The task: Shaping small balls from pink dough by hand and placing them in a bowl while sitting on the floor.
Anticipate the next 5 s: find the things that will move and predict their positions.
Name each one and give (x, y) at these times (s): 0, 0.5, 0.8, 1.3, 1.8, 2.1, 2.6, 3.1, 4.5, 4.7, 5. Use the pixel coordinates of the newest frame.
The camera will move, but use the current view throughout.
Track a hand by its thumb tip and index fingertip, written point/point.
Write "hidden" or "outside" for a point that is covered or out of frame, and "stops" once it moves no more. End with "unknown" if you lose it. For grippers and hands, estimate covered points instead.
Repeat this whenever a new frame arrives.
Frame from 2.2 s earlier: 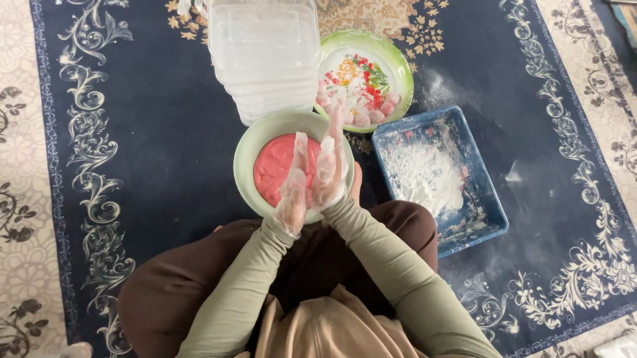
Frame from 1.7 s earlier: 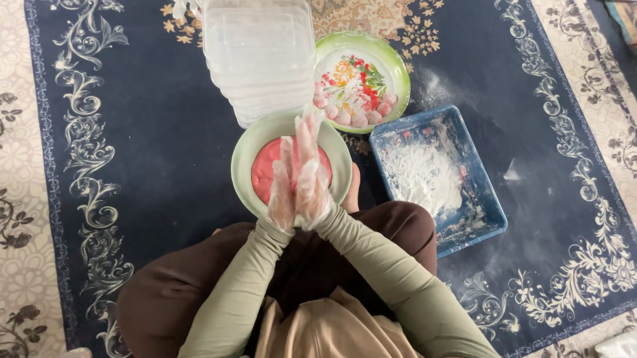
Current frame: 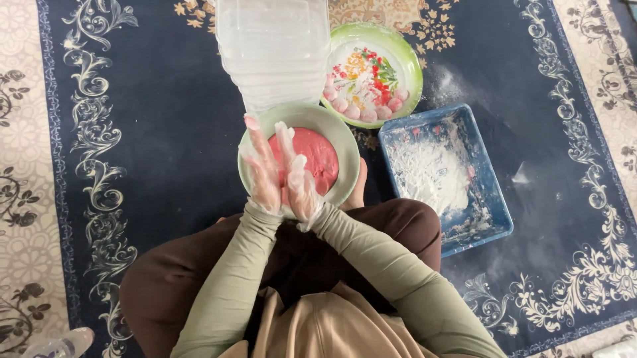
small pink dough ball: (285, 193) (297, 184) (303, 178) (303, 179) (304, 179) (304, 180) (290, 182) hidden (294, 181) (304, 174) (394, 143)
left hand: (246, 156)/(257, 121) (293, 180)/(305, 133) (281, 141)/(275, 116) (268, 158)/(256, 125) (284, 171)/(274, 122) (285, 158)/(271, 124) (263, 159)/(269, 121) (301, 158)/(279, 126) (288, 156)/(285, 123) (279, 144)/(272, 118) (263, 140)/(253, 122)
right hand: (326, 154)/(283, 128) (361, 140)/(332, 115) (326, 159)/(317, 134) (350, 146)/(297, 131) (335, 157)/(303, 133) (343, 154)/(310, 118) (331, 157)/(295, 134) (303, 173)/(300, 150) (295, 187)/(284, 165) (364, 154)/(306, 144) (442, 131)/(397, 114)

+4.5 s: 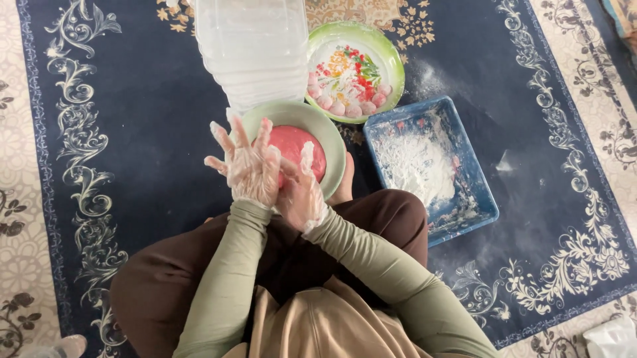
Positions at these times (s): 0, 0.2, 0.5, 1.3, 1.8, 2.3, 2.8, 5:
small pink dough ball: (281, 180) (289, 172) (376, 138) (387, 80) stops
left hand: (273, 155)/(268, 124) (263, 145)/(256, 119) (248, 141)/(237, 125) (252, 140)/(239, 127) (253, 138)/(240, 125) (257, 138)/(243, 124) (257, 139)/(241, 126) (264, 137)/(251, 128)
right hand: (281, 186)/(269, 164) (347, 149)/(290, 141) (421, 124)/(378, 110) (401, 160)/(413, 162) (394, 148)/(387, 143) (379, 165)/(387, 155) (390, 145)/(388, 137) (399, 145)/(403, 130)

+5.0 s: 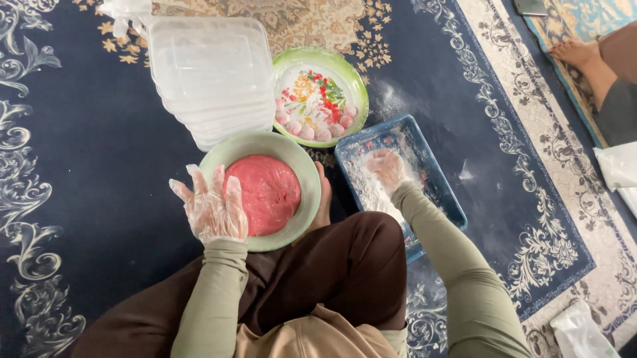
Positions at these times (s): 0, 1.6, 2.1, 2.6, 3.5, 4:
sticky piece of pink dough: hidden hidden hidden hidden (286, 176) (258, 189)
left hand: (237, 180)/(221, 168) (215, 190)/(210, 186) (221, 191)/(201, 170) (218, 200)/(199, 167) (282, 209)/(279, 192) (259, 197)/(256, 186)
right hand: (372, 165)/(374, 150) (299, 177)/(295, 167) (320, 179)/(310, 169) (316, 171)/(295, 175) (321, 156)/(287, 166) (323, 160)/(278, 182)

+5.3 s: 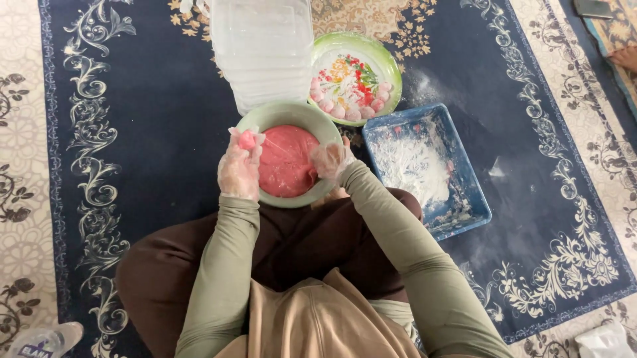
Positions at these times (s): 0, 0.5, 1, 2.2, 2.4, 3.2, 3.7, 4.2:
sticky piece of pink dough: (247, 140) (241, 132) (271, 161) (289, 162) (285, 160) (269, 151) (284, 152) (284, 148)
left hand: (244, 144)/(237, 125) (260, 150)/(241, 128) (292, 166)/(266, 136) (302, 166)/(295, 161) (292, 162)/(284, 164) (272, 155)/(268, 137) (288, 154)/(287, 143) (286, 148)/(281, 139)
right hand: (345, 136)/(326, 143) (333, 129)/(308, 120) (297, 142)/(283, 140) (329, 144)/(325, 133) (339, 134)/(284, 141) (338, 133)/(293, 141) (336, 125)/(306, 127) (339, 132)/(288, 132)

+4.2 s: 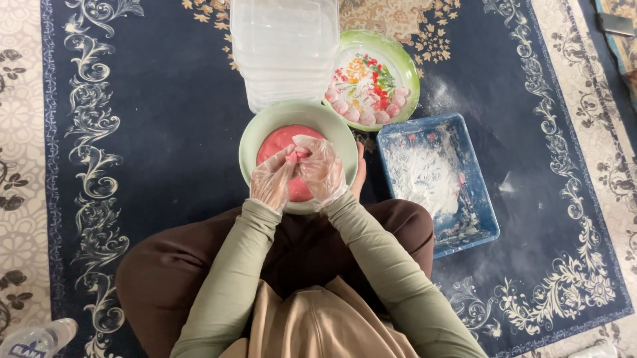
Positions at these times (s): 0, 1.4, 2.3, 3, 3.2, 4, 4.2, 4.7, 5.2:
sticky piece of pink dough: (297, 154) (283, 155) hidden (288, 156) (290, 157) (292, 155) (293, 155) (294, 154) hidden
left hand: (299, 153)/(294, 142) (284, 159)/(273, 134) (303, 165)/(307, 147) (292, 156)/(289, 147) (296, 158)/(290, 150) (294, 150)/(289, 142) (297, 155)/(290, 143) (288, 155)/(286, 144) (271, 154)/(266, 141)
right hand: (357, 141)/(304, 139) (360, 141)/(293, 133) (359, 143)/(317, 125) (358, 144)/(340, 136) (354, 137)/(320, 138) (351, 137)/(320, 136) (357, 145)/(296, 147) (363, 141)/(313, 134) (359, 144)/(282, 145)

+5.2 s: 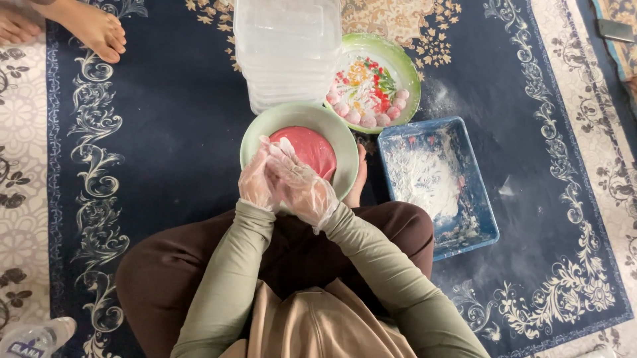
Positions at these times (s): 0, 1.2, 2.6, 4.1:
sticky piece of pink dough: hidden (293, 149) (300, 164) (291, 155)
left hand: (271, 154)/(267, 142) (273, 145)/(269, 148) (290, 151)/(288, 150) (275, 147)/(276, 146)
right hand: (360, 146)/(283, 146) (312, 159)/(316, 147) (310, 165)/(334, 137) (332, 138)/(321, 137)

